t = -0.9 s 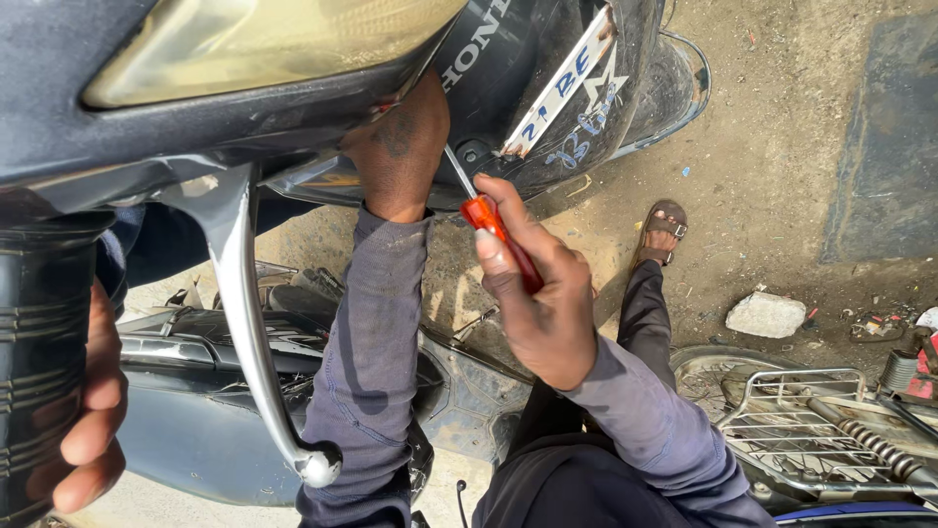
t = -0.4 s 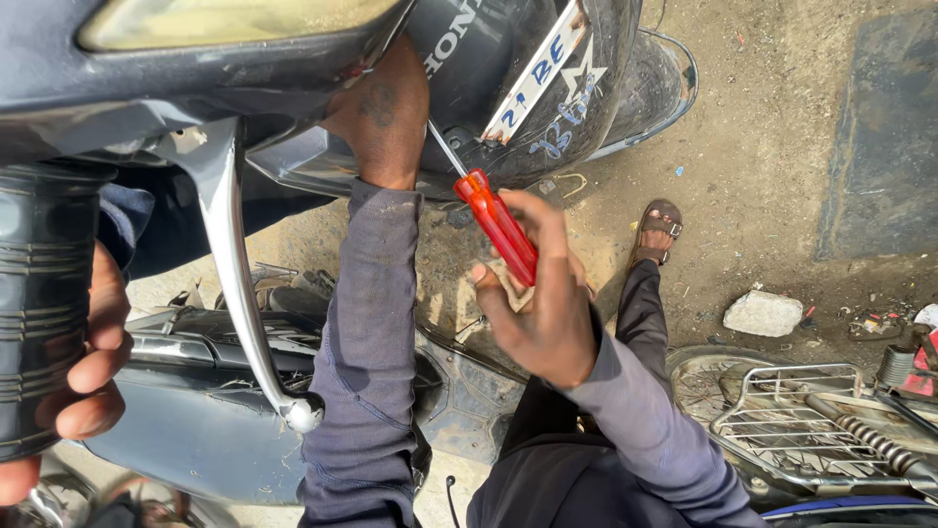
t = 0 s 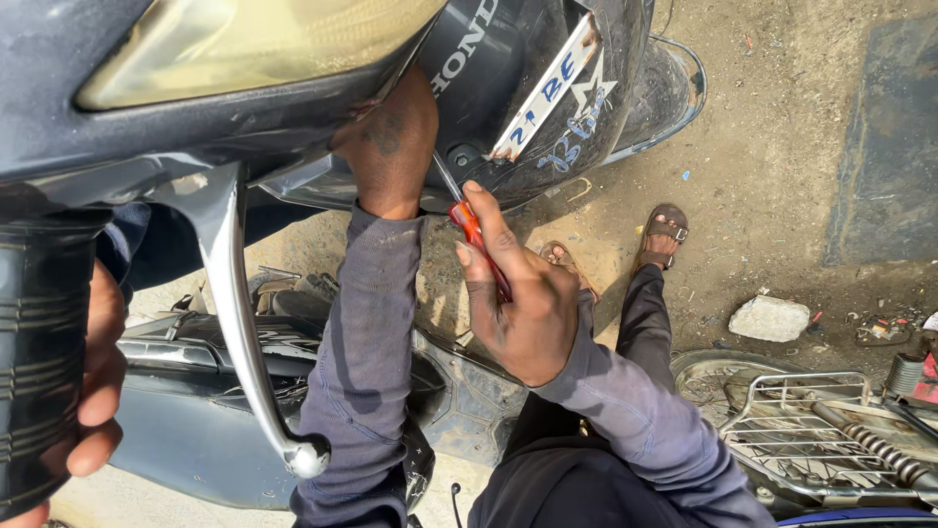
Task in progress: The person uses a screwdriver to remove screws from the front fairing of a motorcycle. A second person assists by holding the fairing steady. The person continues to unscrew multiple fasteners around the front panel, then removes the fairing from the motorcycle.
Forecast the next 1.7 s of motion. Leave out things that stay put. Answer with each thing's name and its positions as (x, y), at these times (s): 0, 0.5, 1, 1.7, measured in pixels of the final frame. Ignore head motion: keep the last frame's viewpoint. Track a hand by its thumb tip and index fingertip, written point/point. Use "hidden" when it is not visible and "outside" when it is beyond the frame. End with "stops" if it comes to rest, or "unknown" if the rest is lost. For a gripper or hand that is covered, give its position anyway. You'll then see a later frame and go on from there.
left hand: (381, 59)/(374, 43) (388, 37)/outside (398, 67)/(385, 42) (353, 20)/outside
right hand: (467, 248)/(479, 189) (494, 264)/(480, 208) (465, 250)/(474, 188) (478, 269)/(494, 217)

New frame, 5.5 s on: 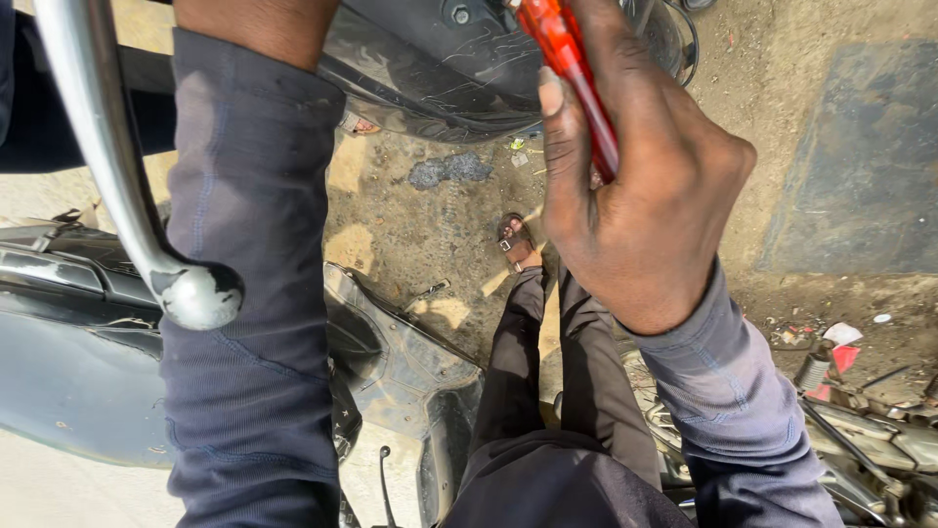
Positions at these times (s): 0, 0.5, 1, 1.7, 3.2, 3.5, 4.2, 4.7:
red-handled screwdriver: (548, 22) (501, 56) (482, 55) (463, 69) (462, 66) (482, 44) (456, 65) (453, 57)
right hand: (579, 115)/(595, 25) (508, 144)/(495, 59) (474, 156)/(466, 17) (504, 89)/(453, 27) (465, 96)/(456, 71) (477, 102)/(504, 20) (493, 61)/(441, 26) (431, 112)/(473, 44)

